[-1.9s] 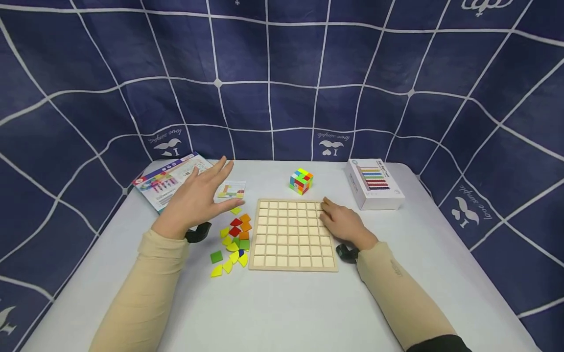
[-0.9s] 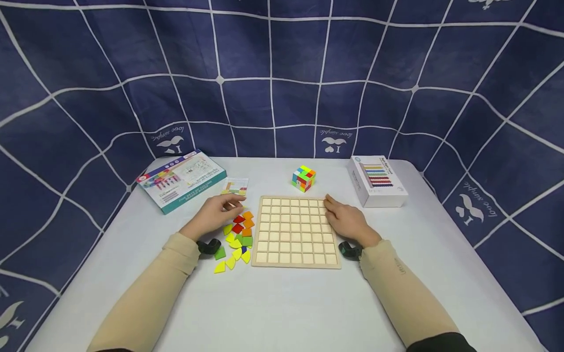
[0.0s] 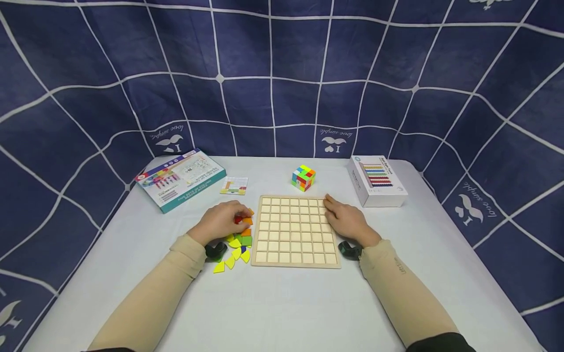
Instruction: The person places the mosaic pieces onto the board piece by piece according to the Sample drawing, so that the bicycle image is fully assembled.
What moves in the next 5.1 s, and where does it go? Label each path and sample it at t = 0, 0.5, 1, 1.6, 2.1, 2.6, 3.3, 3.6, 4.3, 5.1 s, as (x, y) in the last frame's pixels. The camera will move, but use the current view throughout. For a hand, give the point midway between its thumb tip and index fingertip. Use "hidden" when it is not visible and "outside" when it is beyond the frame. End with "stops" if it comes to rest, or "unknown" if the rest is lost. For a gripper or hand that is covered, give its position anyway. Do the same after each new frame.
orange square tile: (248, 222) (249, 222) (251, 221) (274, 217) stops
yellow quarter-circle tile: (239, 207) (239, 207) (239, 207) (239, 207) (239, 207) (239, 207) (239, 207) (239, 207) (237, 206) (281, 217)
left hand: (245, 223) (246, 225) (247, 224) (270, 225) (274, 222) (273, 220) (227, 204) (232, 207) (233, 208) (277, 219)

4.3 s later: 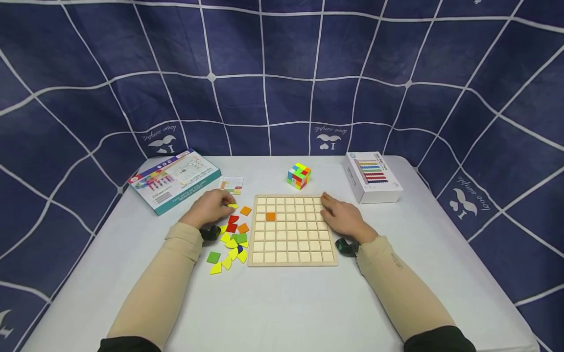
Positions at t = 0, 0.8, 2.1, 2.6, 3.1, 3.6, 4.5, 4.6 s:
yellow quarter-circle tile: (233, 206) (277, 216) stops
orange square tile: (246, 210) (246, 210) (246, 210) (246, 210) (247, 210) (246, 209) (268, 223) (269, 226)
left hand: (229, 209) (273, 218) (278, 221) (246, 199) (242, 212) (242, 213) (263, 227) (265, 230)

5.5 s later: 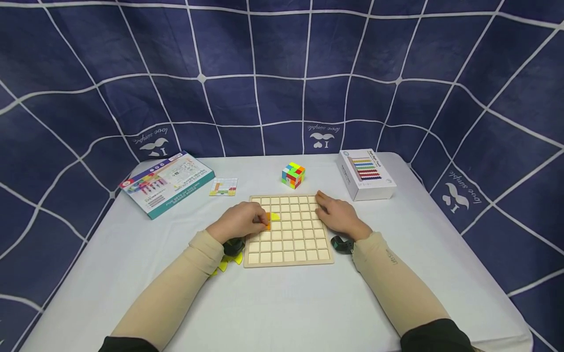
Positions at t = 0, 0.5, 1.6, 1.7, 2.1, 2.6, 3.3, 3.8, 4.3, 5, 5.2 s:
orange square tile: hidden hidden (237, 219) (238, 219) (242, 220) (260, 228) (267, 235) stops
left hand: (262, 231) (253, 221) (232, 223) (234, 223) (237, 224) (255, 234) (264, 240) (261, 230) (216, 213) (207, 233) (211, 233)

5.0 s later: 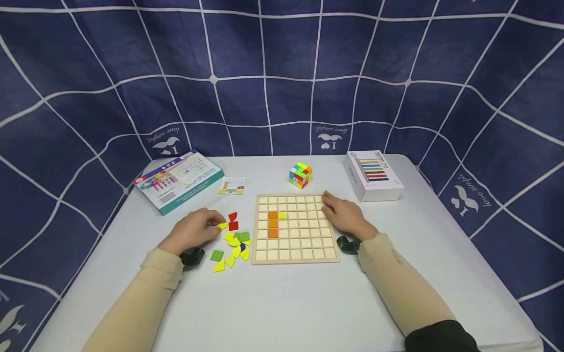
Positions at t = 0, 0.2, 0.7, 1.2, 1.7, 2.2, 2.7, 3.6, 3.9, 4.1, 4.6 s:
yellow quarter-circle tile: (223, 225) (223, 225) (218, 225) (216, 225) (217, 225) (219, 223) (259, 240) (263, 245) stops
left hand: (216, 229) (219, 229) (216, 229) (212, 230) (213, 229) (217, 227) (258, 245) (256, 250) (253, 244) (243, 250) (238, 251)

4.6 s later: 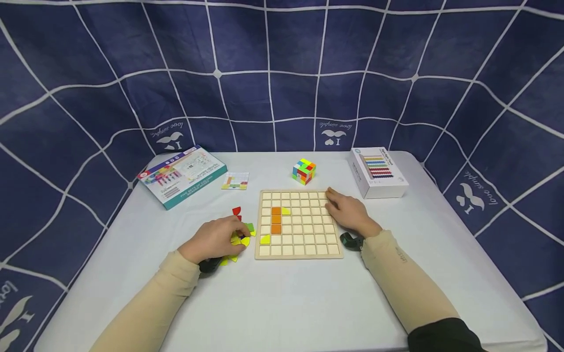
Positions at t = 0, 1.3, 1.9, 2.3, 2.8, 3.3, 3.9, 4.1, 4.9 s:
yellow quarter-circle tile: (245, 242) (249, 242) (252, 237) (264, 238) (275, 237) stops
left hand: (241, 247) (244, 247) (249, 243) (261, 245) (271, 241) (271, 244) (270, 243) (260, 224) (223, 258)

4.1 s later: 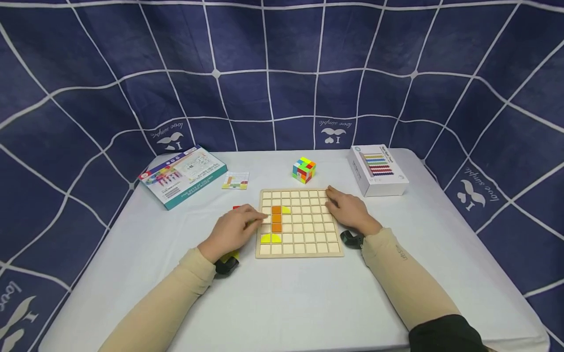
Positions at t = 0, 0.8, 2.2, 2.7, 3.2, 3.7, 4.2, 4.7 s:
yellow quarter-circle tile: hidden (225, 253) (240, 240) (260, 249) (260, 251) (257, 250) (260, 252) (265, 249)
left hand: (260, 223) (224, 257) (241, 244) (258, 253) (260, 260) stops

